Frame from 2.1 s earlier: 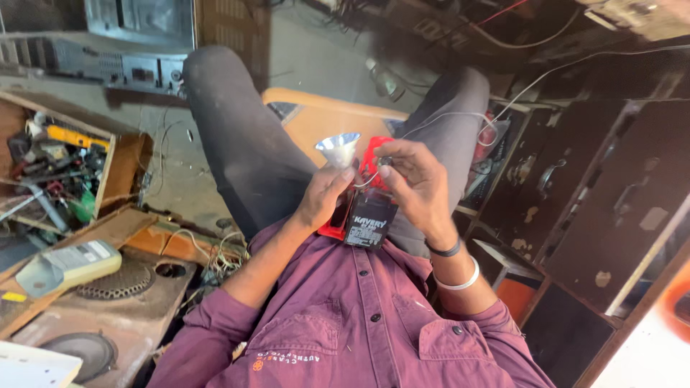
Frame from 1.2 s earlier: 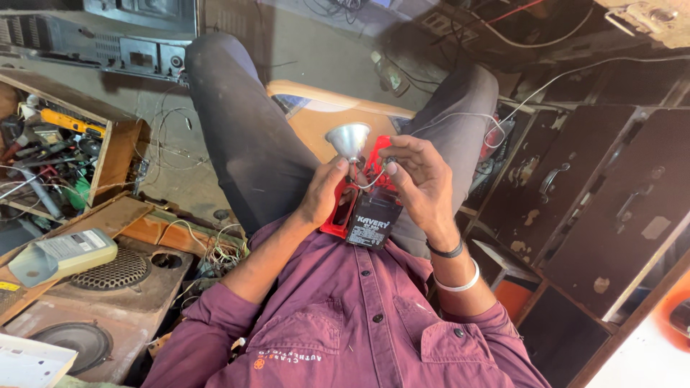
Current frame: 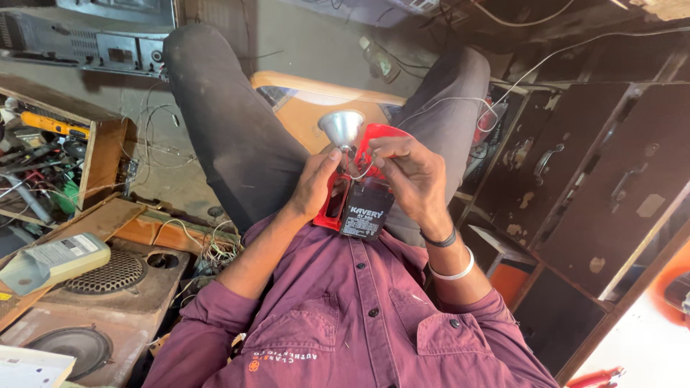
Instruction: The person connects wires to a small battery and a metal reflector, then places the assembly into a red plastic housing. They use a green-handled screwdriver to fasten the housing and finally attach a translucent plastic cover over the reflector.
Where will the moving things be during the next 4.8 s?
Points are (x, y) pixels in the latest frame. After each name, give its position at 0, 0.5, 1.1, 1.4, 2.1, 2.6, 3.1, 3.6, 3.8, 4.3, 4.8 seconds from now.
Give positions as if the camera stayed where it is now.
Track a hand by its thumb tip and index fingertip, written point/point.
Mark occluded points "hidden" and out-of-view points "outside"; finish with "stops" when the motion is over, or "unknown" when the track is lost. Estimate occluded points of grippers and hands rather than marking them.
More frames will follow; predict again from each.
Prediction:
left hand: (333, 152)/(350, 169) (334, 153)/(353, 169) (338, 153)/(351, 170) (339, 153)/(355, 174) (338, 156)/(353, 181) (340, 160)/(355, 182) (343, 156)/(360, 158) (345, 152)/(361, 171) (344, 153)/(361, 173) (341, 154)/(358, 177) (350, 160)/(360, 179)
right hand: (379, 160)/(377, 153) (385, 158)/(394, 127) (380, 161)/(380, 153) (382, 166)/(382, 153) (387, 161)/(389, 142) (381, 167)/(380, 164) (380, 172)/(399, 122) (384, 169)/(404, 120) (384, 168)/(408, 122) (382, 170)/(430, 110) (375, 172)/(397, 127)

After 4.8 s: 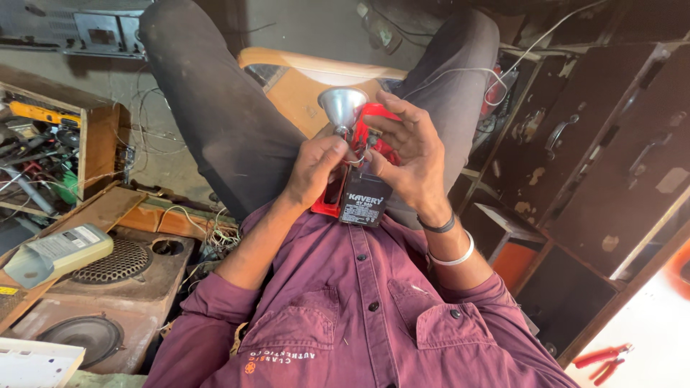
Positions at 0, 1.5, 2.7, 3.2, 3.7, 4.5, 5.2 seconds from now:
left hand: (341, 143)/(354, 163) (343, 144)/(354, 165) (347, 152)/(353, 158) stops
right hand: (366, 156)/(388, 105) (381, 145)/(376, 128) (374, 149)/(377, 125) (368, 152)/(377, 116) (370, 146)/(378, 112) (369, 147)/(377, 107) (366, 148)/(365, 134)

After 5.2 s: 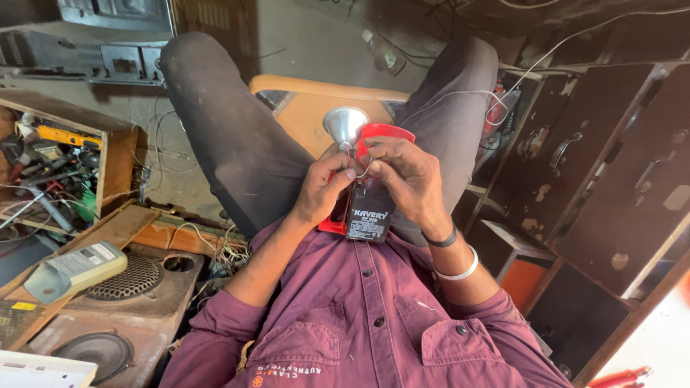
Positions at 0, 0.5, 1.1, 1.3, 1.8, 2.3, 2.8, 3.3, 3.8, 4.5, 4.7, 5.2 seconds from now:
silver cone reflector: (345, 125) (347, 123) (355, 125) (352, 123) (358, 128) (363, 128) (357, 123) (352, 131) (337, 135) (337, 135) (337, 135) (365, 109)
small wired circuit board with knob: (372, 160) (361, 145) (366, 149) (362, 147) (370, 154) (389, 152) (389, 150) (378, 161) (367, 173) (356, 175) (358, 176) (362, 179)
left hand: (354, 172)/(359, 177) (344, 173)/(350, 180) (347, 177)/(350, 183) (344, 175)/(348, 182) (352, 181)/(356, 185) (366, 177)/(366, 179) (364, 171)/(364, 174) (353, 165)/(352, 147) (346, 167)/(348, 144) (361, 180)/(357, 165) (361, 180)/(358, 169) (366, 182)/(361, 171)
right hand: (370, 163)/(369, 151) (442, 116)/(431, 113) (381, 146)/(360, 143) (379, 148)/(359, 143) (395, 134)/(376, 141) (401, 140)/(404, 117) (391, 165)/(391, 144) (389, 202)/(410, 190) (372, 184)/(376, 167) (380, 199)/(371, 178) (403, 95)/(399, 86) (375, 86)/(364, 85)

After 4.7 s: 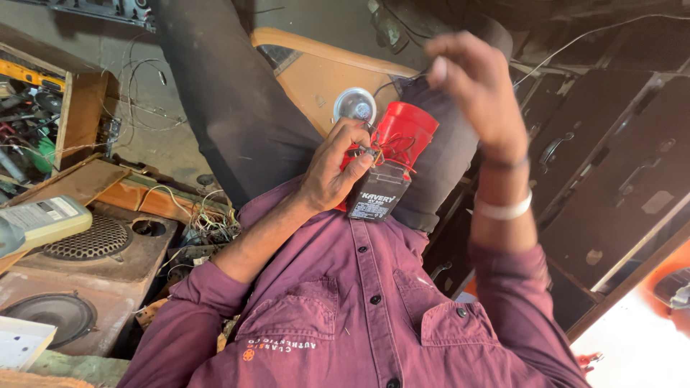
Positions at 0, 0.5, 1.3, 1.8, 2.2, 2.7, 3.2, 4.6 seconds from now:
silver cone reflector: (355, 107) (382, 81) (421, 129) (417, 131) (419, 125) (419, 124) (417, 124) (432, 123)
right hand: (427, 70)/(421, 60) (391, 58)/(379, 56) (424, 160)/(432, 146) (420, 154)/(426, 149) (421, 147)/(427, 141) (418, 149)/(432, 126) (418, 143)/(422, 139) (429, 150)/(431, 142)

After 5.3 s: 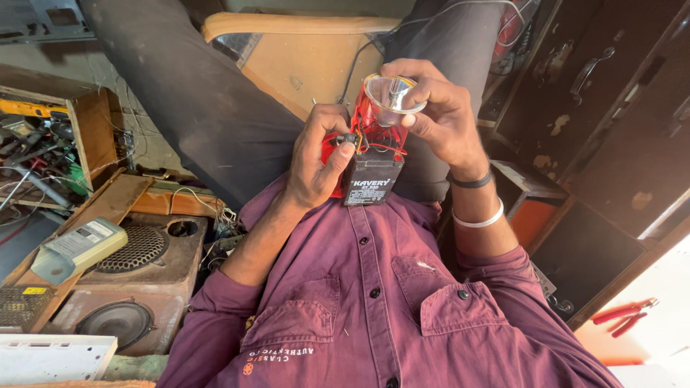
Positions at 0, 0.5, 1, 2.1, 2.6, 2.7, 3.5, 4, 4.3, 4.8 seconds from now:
small wired circuit board with knob: (347, 139) (345, 135) (335, 127) (360, 110) (361, 112) (360, 110) (352, 116) (352, 118) (346, 119) (345, 119)
left hand: (350, 145)/(344, 130) (349, 141)/(341, 128) (335, 137)/(329, 125) (355, 136)/(339, 113) (365, 133)/(340, 120) (362, 124)/(339, 117) (345, 119)/(340, 112) (343, 123)/(337, 114) (336, 125)/(333, 118) (337, 122)/(331, 119)
right hand: (403, 124)/(408, 116) (382, 121)/(388, 64) (384, 121)/(393, 61) (363, 125)/(412, 35) (362, 121)/(409, 39) (361, 119)/(407, 38) (375, 123)/(409, 40) (359, 129)/(413, 37) (357, 136)/(410, 37) (348, 132)/(409, 32)

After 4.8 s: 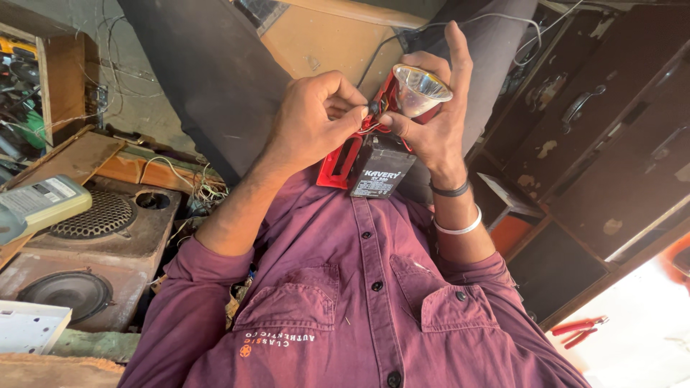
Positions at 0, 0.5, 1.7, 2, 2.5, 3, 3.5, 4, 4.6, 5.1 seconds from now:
silver cone reflector: (419, 89) (418, 95) (420, 143) (423, 171) (414, 193) (400, 82) (386, 80) (381, 70) (368, 68) (364, 66)
red plastic torch housing: (389, 125) (389, 129) (382, 169) (384, 163) (378, 173) (376, 125) (366, 125) (367, 120) (366, 115) (358, 113)
black Kavery battery: (381, 169) (383, 174) (387, 194) (386, 186) (384, 175) (382, 164) (375, 169) (373, 165) (375, 155) (364, 153)
small wired circuit board with knob: (374, 109) (373, 112) (369, 164) (371, 174) (366, 183) (355, 106) hidden hidden hidden hidden
left hand: (365, 110)/(359, 106) (360, 110)/(365, 103) (355, 161)/(350, 153) (365, 179)/(359, 164) (356, 192)/(353, 164) (347, 111)/(340, 104) (385, 103)/(398, 48) (376, 102)/(379, 53) (352, 51)/(367, 41) (345, 57)/(361, 38)
right hand: (376, 123)/(455, 33) (375, 126)/(455, 36) (379, 177)/(483, 78) (374, 187)/(495, 126) (467, 164)/(409, 152) (366, 119)/(446, 16) (362, 114)/(436, 2) (401, 92)/(390, 47) (424, 64)/(401, 35) (389, 72)/(356, 72)

